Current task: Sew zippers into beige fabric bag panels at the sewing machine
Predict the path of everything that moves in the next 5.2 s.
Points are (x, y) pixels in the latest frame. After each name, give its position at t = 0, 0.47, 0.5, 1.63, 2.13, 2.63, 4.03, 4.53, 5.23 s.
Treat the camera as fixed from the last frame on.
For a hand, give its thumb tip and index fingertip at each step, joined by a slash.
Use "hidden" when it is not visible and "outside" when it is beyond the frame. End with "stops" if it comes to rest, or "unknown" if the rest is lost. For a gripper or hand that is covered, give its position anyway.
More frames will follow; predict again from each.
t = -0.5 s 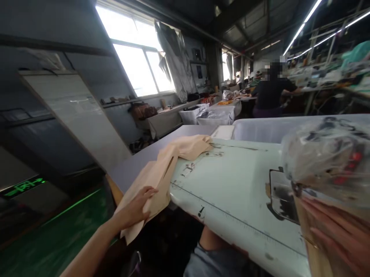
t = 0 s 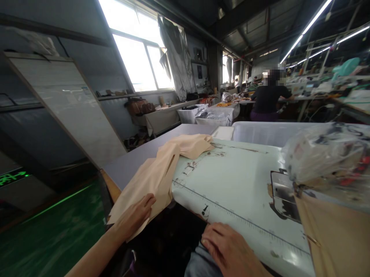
rectangular beige fabric panel: (341, 239) (341, 239) (341, 239) (341, 239) outside outside outside outside outside
beige zipper strip: (310, 239) (310, 239) (310, 239) (310, 239) (315, 239) (314, 226) hidden hidden (324, 267)
beige panel with zipper slot: (142, 189) (139, 188) (139, 188) hidden hidden hidden (275, 214) (276, 217) (272, 224)
right hand: (208, 240)/(202, 246) (163, 210)/(165, 213) (162, 208)/(164, 211) (158, 200)/(156, 205) (328, 230)/(316, 227) (324, 224)/(304, 203) (346, 258)/(311, 226) (346, 265)/(313, 232) (335, 246)/(308, 219)

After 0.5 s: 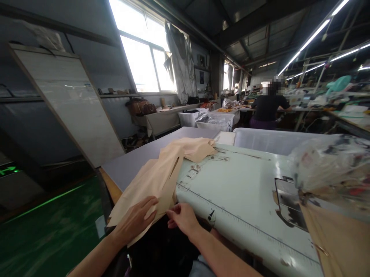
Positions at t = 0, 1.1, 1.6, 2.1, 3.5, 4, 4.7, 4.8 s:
rectangular beige fabric panel: (344, 242) (344, 242) outside outside outside outside outside outside
beige zipper strip: (318, 245) (318, 245) (322, 247) (321, 233) hidden hidden (332, 276) (331, 274)
beige panel with zipper slot: (145, 189) hidden hidden hidden (282, 220) (284, 223) (280, 231) (280, 230)
right hand: (167, 211)/(169, 214) (163, 202)/(161, 207) (336, 238)/(323, 234) (331, 231)/(310, 211) (354, 266)/(319, 234) (355, 273)/(321, 239) (343, 254)/(315, 226) (343, 253)/(316, 226)

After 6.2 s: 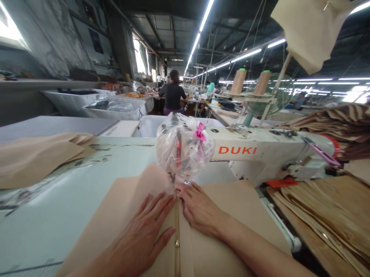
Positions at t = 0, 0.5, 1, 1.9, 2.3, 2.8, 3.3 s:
rectangular beige fabric panel: (234, 215) (228, 202) (226, 197) (240, 241) (229, 231) (228, 230) (228, 225)
beige zipper strip: (177, 235) (178, 222) (178, 217) (181, 253) (179, 229) (176, 229) (178, 232)
beige panel with zipper slot: (133, 223) (137, 210) (139, 206) (124, 273) (126, 269) (120, 266) (127, 255)
left hand: (170, 229)/(177, 201) (171, 222)/(176, 194) (170, 218)/(175, 190) outside outside/(170, 265) outside/(170, 274) outside
right hand: (186, 207)/(175, 199) (186, 200)/(175, 189) (184, 197)/(174, 185) outside outside outside outside

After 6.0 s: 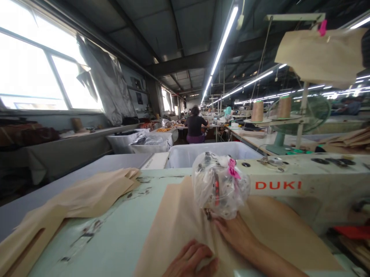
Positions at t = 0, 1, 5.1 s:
rectangular beige fabric panel: (277, 235) (261, 210) (254, 204)
beige zipper strip: (208, 215) hidden (237, 237)
beige panel with zipper slot: (176, 227) (177, 211) (251, 221)
left hand: (211, 274)/(216, 266) (206, 267)/(212, 223) (203, 221)/(204, 232)
right hand: (214, 214)/(207, 208) (223, 225)/(211, 219) unknown

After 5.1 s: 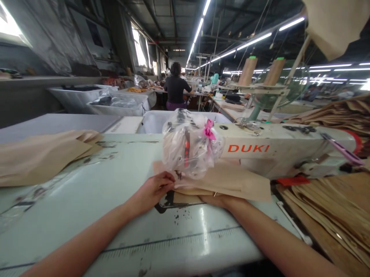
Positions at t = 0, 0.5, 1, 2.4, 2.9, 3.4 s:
beige zipper strip: (205, 194) (204, 194) (206, 192) (210, 179) stops
beige panel with zipper slot: (220, 181) (218, 180) (217, 180) (213, 174) stops
left hand: (174, 183)/(175, 192) (173, 186)/(174, 194) (174, 198)/(180, 197) (180, 209)/(182, 182) (181, 208)/(183, 181) (180, 210)/(183, 186)

